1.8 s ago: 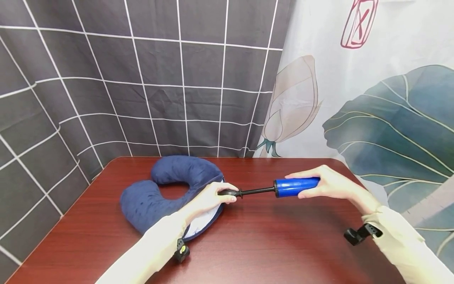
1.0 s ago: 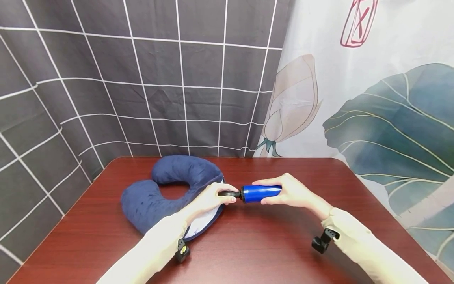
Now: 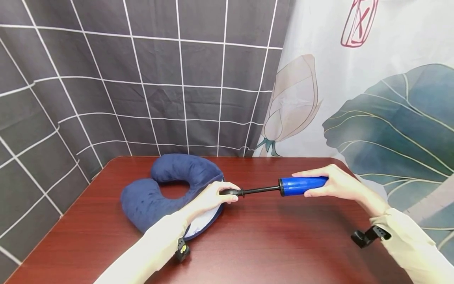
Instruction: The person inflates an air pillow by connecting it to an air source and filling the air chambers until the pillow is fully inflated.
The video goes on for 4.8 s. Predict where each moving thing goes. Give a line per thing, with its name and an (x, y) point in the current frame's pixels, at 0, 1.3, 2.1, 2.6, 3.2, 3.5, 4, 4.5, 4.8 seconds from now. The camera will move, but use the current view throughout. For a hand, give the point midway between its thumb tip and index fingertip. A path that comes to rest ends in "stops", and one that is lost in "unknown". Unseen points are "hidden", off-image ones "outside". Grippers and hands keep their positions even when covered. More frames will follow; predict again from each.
blue hand air pump: (287, 187) (268, 187) (263, 192) (251, 195) (283, 191) (286, 190) (251, 192) (273, 190) (288, 187)
right hand: (304, 186) (283, 188) (275, 193) (255, 197) (288, 193) (291, 193) (255, 194) (279, 191) (295, 188)

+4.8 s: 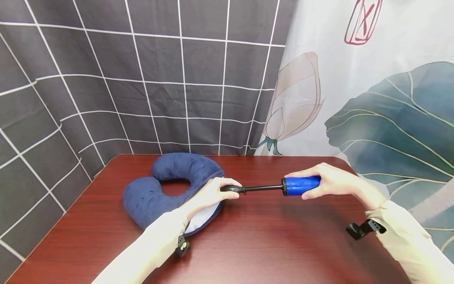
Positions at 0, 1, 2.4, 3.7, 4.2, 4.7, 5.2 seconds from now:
blue hand air pump: (290, 186) (257, 188) (252, 188) (262, 185) (254, 188) (285, 186) (277, 183)
right hand: (297, 187) (263, 189) (257, 189) (268, 186) (262, 190) (296, 186) (286, 183)

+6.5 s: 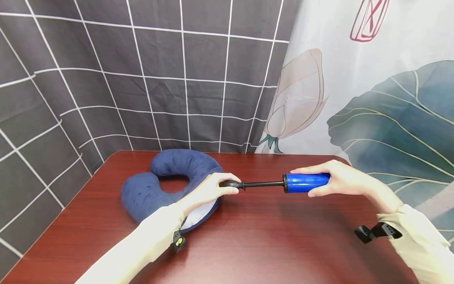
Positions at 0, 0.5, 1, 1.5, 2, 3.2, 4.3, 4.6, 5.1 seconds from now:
blue hand air pump: (292, 183) (263, 183) (259, 185) (292, 184) (271, 184) (292, 181) (256, 184) (277, 184) (286, 182)
right hand: (303, 184) (271, 184) (268, 187) (305, 184) (281, 184) (309, 181) (259, 186) (281, 187) (289, 184)

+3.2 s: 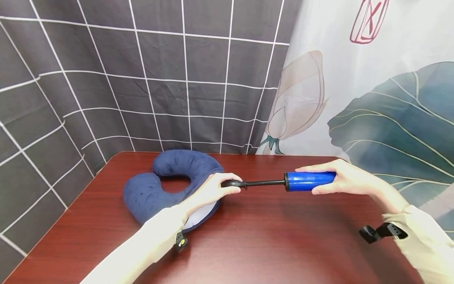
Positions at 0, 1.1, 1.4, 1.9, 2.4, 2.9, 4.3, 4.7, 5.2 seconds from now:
blue hand air pump: (293, 181) (257, 185) (278, 185) (287, 183) (253, 186) (273, 188) (258, 188) (288, 186) (279, 186)
right hand: (309, 182) (260, 187) (282, 188) (289, 185) (256, 188) (278, 192) (263, 190) (295, 189) (285, 188)

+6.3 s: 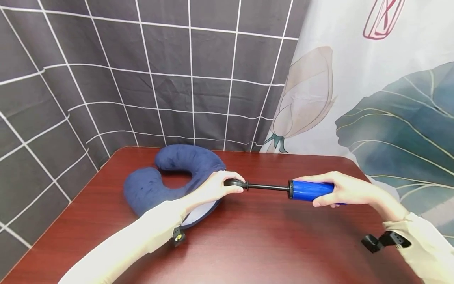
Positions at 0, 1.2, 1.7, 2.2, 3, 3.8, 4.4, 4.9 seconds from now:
blue hand air pump: (297, 190) (261, 189) (294, 190) (271, 184) (269, 184) (276, 183) (256, 183) (285, 185)
right hand: (307, 192) (269, 192) (306, 193) (280, 186) (280, 186) (286, 185) (266, 185) (301, 188)

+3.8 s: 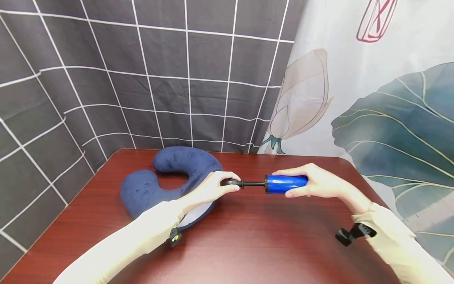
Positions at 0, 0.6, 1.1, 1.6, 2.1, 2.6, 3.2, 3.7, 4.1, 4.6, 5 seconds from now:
blue hand air pump: (273, 184) (253, 184) (283, 186) (288, 184) (250, 183) (253, 183) (253, 182) (254, 182) (254, 184) (254, 185) (253, 189)
left hand: (243, 187) (243, 186) (242, 188) (242, 187) (242, 185) (242, 186) (234, 181) (214, 184) (210, 180) (208, 181) (207, 182)
right hand: (284, 186) (264, 186) (298, 189) (303, 186) (262, 184) (263, 185) (263, 183) (261, 183) (257, 182) (252, 186) (251, 190)

